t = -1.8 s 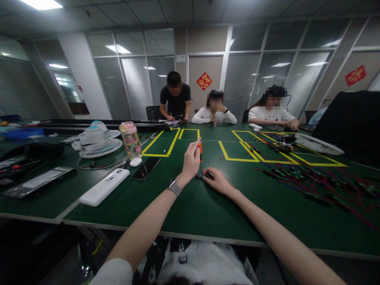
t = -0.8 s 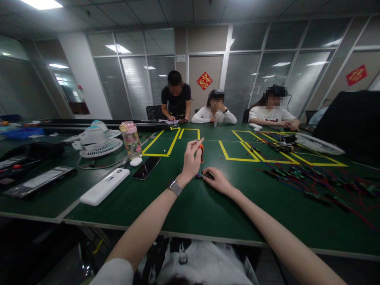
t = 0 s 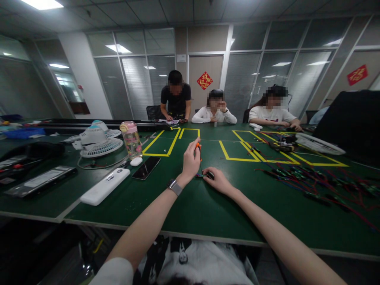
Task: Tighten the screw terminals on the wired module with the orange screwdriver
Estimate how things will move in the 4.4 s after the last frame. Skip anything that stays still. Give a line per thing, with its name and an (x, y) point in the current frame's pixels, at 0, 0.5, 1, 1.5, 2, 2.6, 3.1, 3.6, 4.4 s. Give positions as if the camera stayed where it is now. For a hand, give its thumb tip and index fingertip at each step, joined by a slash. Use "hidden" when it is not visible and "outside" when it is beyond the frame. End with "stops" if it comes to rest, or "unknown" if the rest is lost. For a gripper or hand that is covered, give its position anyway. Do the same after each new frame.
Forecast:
left hand: (198, 148)/(202, 137) (199, 147)/(203, 138) (203, 149)/(205, 140) (206, 151)/(204, 141) (207, 151)/(206, 142) (206, 150)/(207, 141) (202, 148)/(206, 139) (199, 148)/(204, 138) (205, 149)/(206, 142)

